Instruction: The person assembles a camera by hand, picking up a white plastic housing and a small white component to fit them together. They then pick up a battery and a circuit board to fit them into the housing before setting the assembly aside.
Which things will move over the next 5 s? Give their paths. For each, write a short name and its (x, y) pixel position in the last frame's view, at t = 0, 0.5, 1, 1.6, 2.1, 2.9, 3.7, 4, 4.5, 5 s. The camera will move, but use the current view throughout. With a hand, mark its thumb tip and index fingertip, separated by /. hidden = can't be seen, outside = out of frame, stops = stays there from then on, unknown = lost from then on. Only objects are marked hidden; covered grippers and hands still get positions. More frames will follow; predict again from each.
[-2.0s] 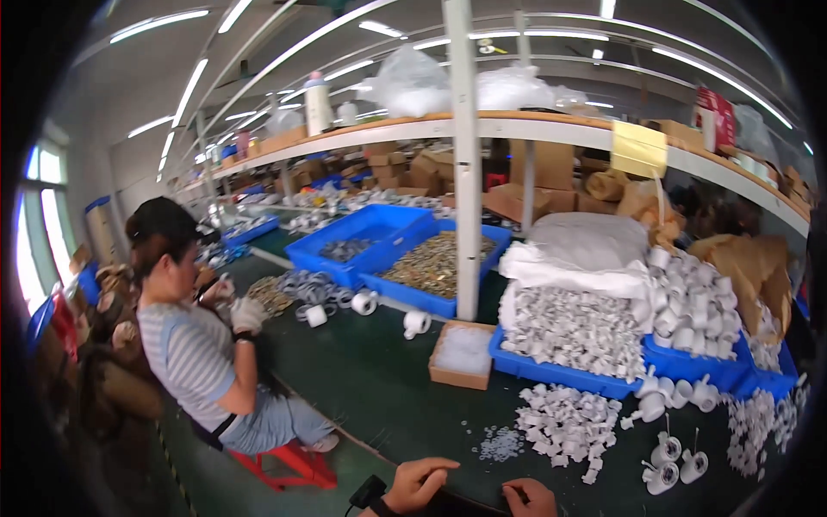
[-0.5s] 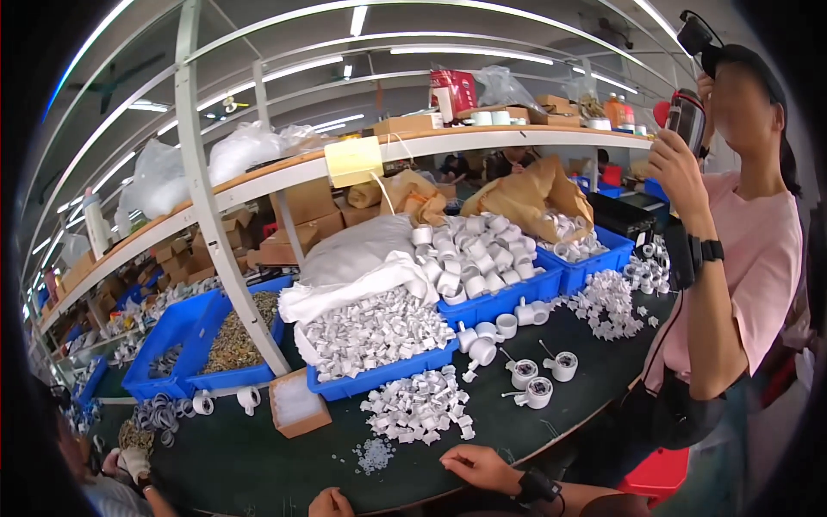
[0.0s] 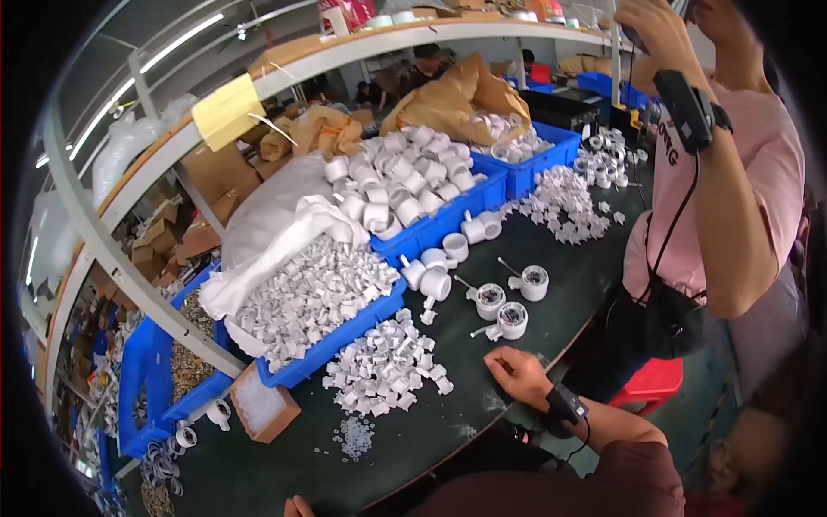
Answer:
white cylindrical camera housing with wire: (490, 301) (490, 301) (490, 301) (490, 301) (490, 301) (490, 301) (493, 295) (468, 292) (382, 461) (385, 475)
left hand: (299, 495)/(306, 508) (315, 505)/(309, 509) outside/(320, 491) outside/(339, 495) outside/(342, 490) outside/(339, 489) outside/(326, 487) (346, 516)/(310, 483) (399, 471)/(362, 449) (392, 471)/(379, 460)
right hand: (490, 365)/(491, 361) (488, 377)/(489, 373) (493, 387)/(487, 382) (500, 386)/(495, 382) (496, 382)/(489, 378) (492, 382)/(485, 378) (484, 310)/(499, 281) (469, 304)/(473, 277) (404, 481)/(384, 442) (388, 472)/(371, 460)

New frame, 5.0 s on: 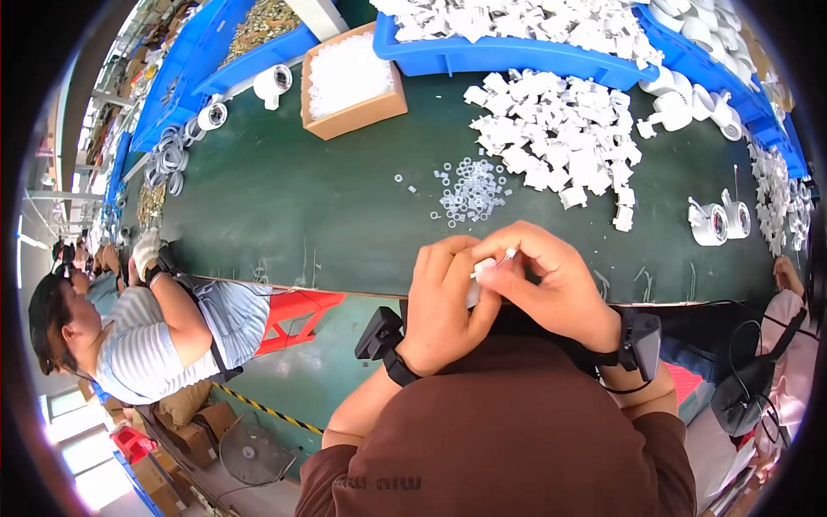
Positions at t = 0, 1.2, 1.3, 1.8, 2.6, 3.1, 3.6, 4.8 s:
white cylindrical camera housing with wire: (479, 280) (489, 294) (494, 310) (487, 305) (464, 278) (471, 272) (457, 285) (472, 287)
small white plastic cover: (623, 220) (628, 223) (593, 234) (505, 250) (490, 267) (487, 264) (460, 270) (475, 275)
left hand: (486, 277)/(483, 252) (486, 270)/(495, 271) (493, 276)/(508, 286) (476, 264)/(499, 273) (469, 268)/(473, 245) (477, 280)/(474, 241) (473, 279)/(468, 256) (481, 279)/(479, 261)
right hand: (492, 281)/(483, 252) (620, 220)/(628, 206) (600, 230)/(597, 215) (516, 282)/(512, 257) (497, 285)/(486, 249) (486, 284)/(488, 253) (490, 277)/(487, 256) (490, 269)/(486, 260)

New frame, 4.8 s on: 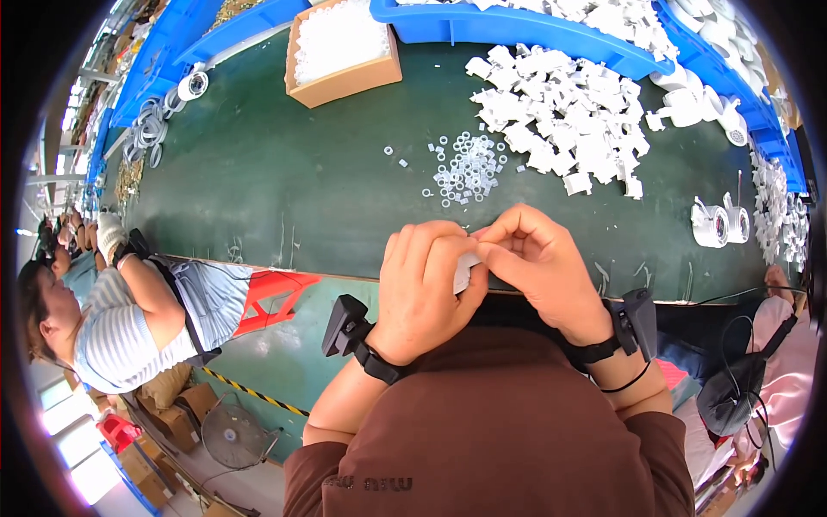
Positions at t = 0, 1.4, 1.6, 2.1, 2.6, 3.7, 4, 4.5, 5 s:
white cylindrical camera housing with wire: (464, 273) (209, 70) stops
white cylindrical camera housing with wire: (709, 225) (601, 243) (502, 241) (459, 261) (472, 270) (458, 264) (455, 257) stops
small white plastic cover: (633, 189) (633, 189) (633, 189) (633, 189) (633, 189) (570, 247) (477, 251) (474, 251) (464, 244)
left hand: (472, 263)/(472, 245) (518, 300)/(540, 251) (511, 279)/(491, 208) (467, 253)/(469, 236) (473, 259)/(475, 247) (465, 248)/(464, 237) (461, 251)/(467, 230) (462, 264)/(471, 229) (466, 262)/(466, 229)
right hand: (483, 254)/(479, 243) (592, 260)/(616, 200) (512, 295)/(533, 211) (495, 261)/(491, 246) (500, 270)/(497, 254) (573, 264)/(562, 232) (482, 274)/(473, 228) (473, 271)/(478, 233) (473, 269)/(476, 230)

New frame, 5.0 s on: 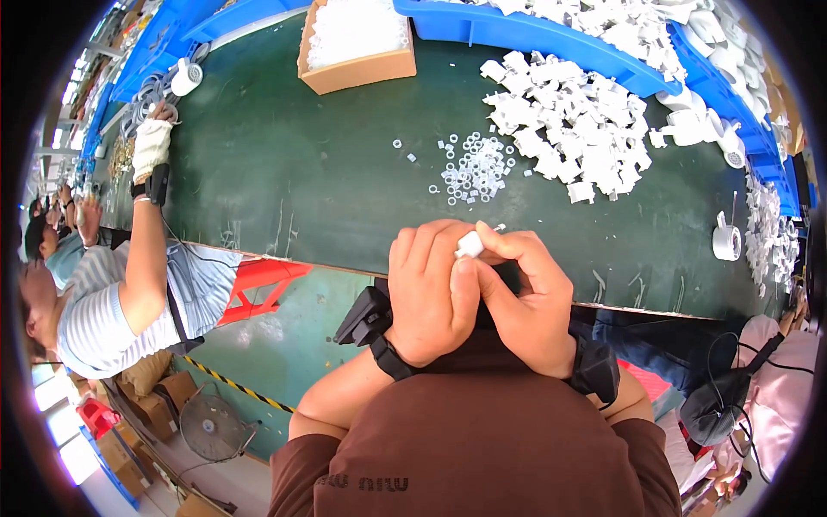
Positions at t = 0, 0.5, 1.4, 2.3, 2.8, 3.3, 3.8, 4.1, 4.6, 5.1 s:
white cylindrical camera housing with wire: (467, 255) (446, 254) (446, 271) (294, 180) (188, 84) stops
white cylindrical camera housing with wire: (726, 243) (726, 243) (726, 243) (726, 243) (713, 241) (473, 246) (470, 270) (476, 264) (460, 256) (470, 270)
small white plastic cover: (469, 244) (451, 237) (453, 260) hidden hidden hidden hidden hidden hidden hidden
small white plastic cover: (581, 193) (581, 193) (581, 193) (581, 193) (581, 193) (581, 193) (572, 192) (561, 201) (553, 204) (552, 203)
left hand: (470, 263)/(471, 230) (453, 249)/(449, 228) (460, 268)/(452, 246) (291, 176)/(258, 158) (394, 220)/(394, 188) (488, 276)/(461, 209) (482, 276)/(478, 241) (485, 263)/(485, 241) (472, 247)/(469, 234) (485, 253)/(481, 245)
right hand: (475, 270)/(482, 232) (490, 206)/(492, 198) (471, 255)/(459, 241) (504, 263)/(495, 248) (711, 232)/(730, 227) (484, 296)/(497, 235) (582, 209)/(578, 186) (566, 227)/(564, 192) (496, 253)/(495, 242) (562, 215)/(567, 198)

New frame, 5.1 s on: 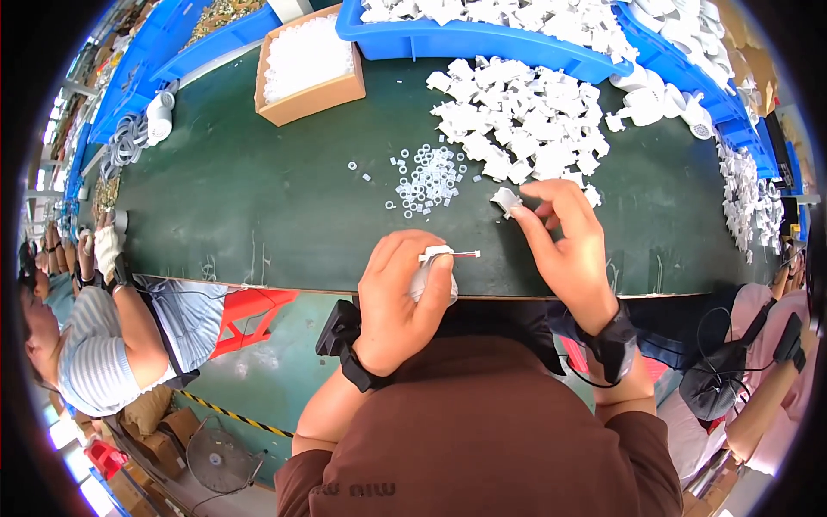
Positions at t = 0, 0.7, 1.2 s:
white cylindrical camera housing with wire: (434, 278) (432, 304) (407, 269)
small white plastic cover: (507, 202) (457, 252) (423, 255)
left hand: (445, 260)/(441, 252) (428, 263)/(446, 267) (409, 261)/(409, 226)
right hand: (520, 212)/(522, 195) (466, 268)/(446, 235) (433, 276)/(422, 236)

